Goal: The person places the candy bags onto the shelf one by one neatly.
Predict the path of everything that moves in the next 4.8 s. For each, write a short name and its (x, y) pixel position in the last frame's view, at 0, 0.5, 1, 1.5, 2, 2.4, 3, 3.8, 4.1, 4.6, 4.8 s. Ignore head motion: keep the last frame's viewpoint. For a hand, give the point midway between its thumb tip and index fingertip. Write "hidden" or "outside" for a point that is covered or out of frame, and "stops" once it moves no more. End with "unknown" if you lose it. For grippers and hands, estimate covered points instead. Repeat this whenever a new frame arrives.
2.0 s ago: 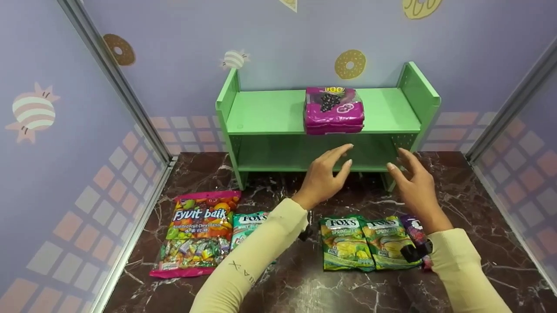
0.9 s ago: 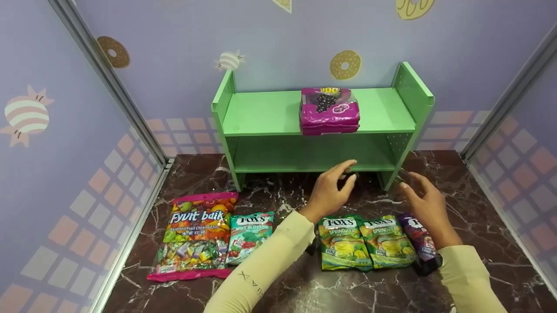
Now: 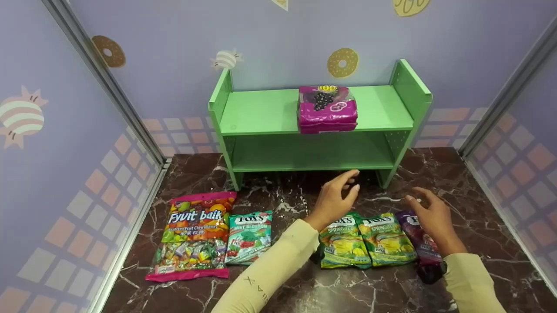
purple Fox's Berries candy bag: (419, 237) (419, 237) (419, 237) (419, 237) (419, 237) (419, 237) (426, 236) (423, 236) (421, 236) (410, 237) (404, 238)
green-yellow Fox's candy bag: (343, 243) (343, 243) (343, 243) (343, 243) (343, 243) (343, 243) (343, 243) (343, 243) (343, 243) (330, 237) (324, 239)
green-yellow Fox's candy bag: (386, 240) (386, 240) (386, 240) (386, 240) (386, 240) (386, 240) (388, 239) (385, 239) (384, 239) (372, 238) (364, 238)
left hand: (357, 175) (364, 186) (372, 198) (379, 207) (385, 216) (387, 225) (387, 231) stops
right hand: (407, 187) (410, 195) (407, 204) (408, 210) (416, 215) (421, 220) (427, 225) (421, 229) (420, 228) (409, 229) (404, 230)

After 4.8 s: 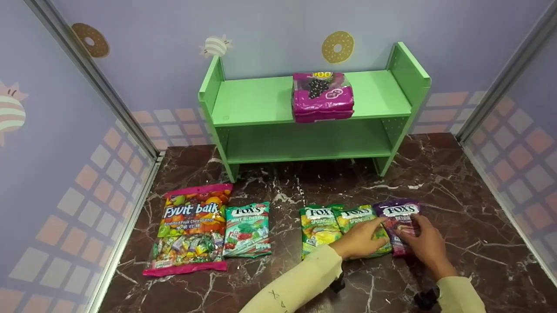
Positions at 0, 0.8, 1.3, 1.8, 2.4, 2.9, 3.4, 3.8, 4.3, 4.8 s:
green-yellow Fox's candy bag: (321, 230) (310, 233) stops
green-yellow Fox's candy bag: (362, 227) (348, 227) (352, 232) stops
left hand: (385, 224) (383, 226) (384, 228) (389, 230) (394, 231) (391, 228) (394, 228) (396, 229) (395, 227) (392, 222)

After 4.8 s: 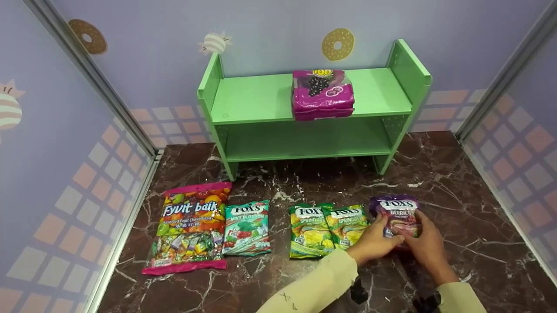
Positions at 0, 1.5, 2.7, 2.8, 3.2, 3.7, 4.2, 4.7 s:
purple Fox's Berries candy bag: (399, 218) (391, 197) (389, 181) (389, 179) (390, 173) (389, 166) (388, 160) (388, 152)
left hand: (392, 221) (381, 199) (378, 184) (377, 182) (376, 177) unknown
right hand: (406, 217) (392, 200) (392, 187) (392, 186) (391, 179) (390, 172) (388, 172) (390, 164)

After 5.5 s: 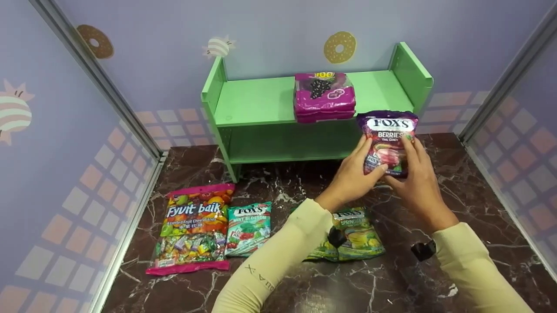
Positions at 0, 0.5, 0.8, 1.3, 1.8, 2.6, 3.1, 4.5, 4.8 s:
purple Fox's Berries candy bag: (387, 143) (385, 137) (384, 134) (383, 132) (383, 126) (383, 116) (383, 112) (381, 99) (379, 97)
right hand: (390, 153) (389, 147) (388, 143) (385, 139) (387, 134) (387, 123) (386, 122) (376, 109) (374, 107)

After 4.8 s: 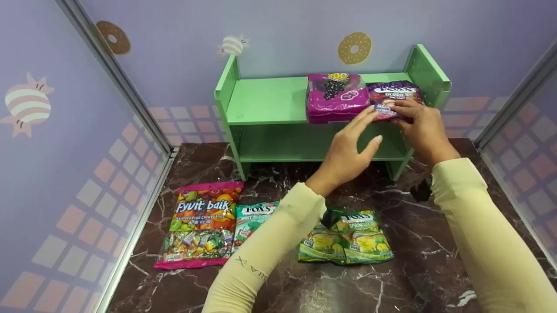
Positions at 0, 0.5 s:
left hand: (376, 121) (351, 109)

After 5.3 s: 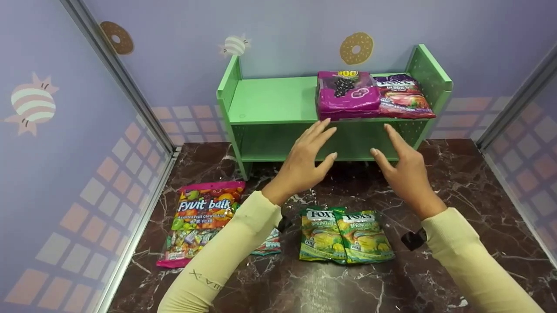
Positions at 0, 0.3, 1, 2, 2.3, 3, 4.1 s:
green-yellow Fox's candy bag: (365, 237) (365, 237) (365, 237) (365, 237) (365, 237) (359, 236) (353, 229)
teal Fox's Mint Blossom candy bag: (268, 244) (268, 244) (268, 244) (268, 244) (268, 244) (256, 224) (263, 221)
left hand: (333, 137) (327, 147) (306, 165) (283, 204) (275, 213) (263, 226) (274, 228)
right hand: (375, 134) (369, 145) (360, 178) (348, 222) (348, 231) (352, 237) (343, 228)

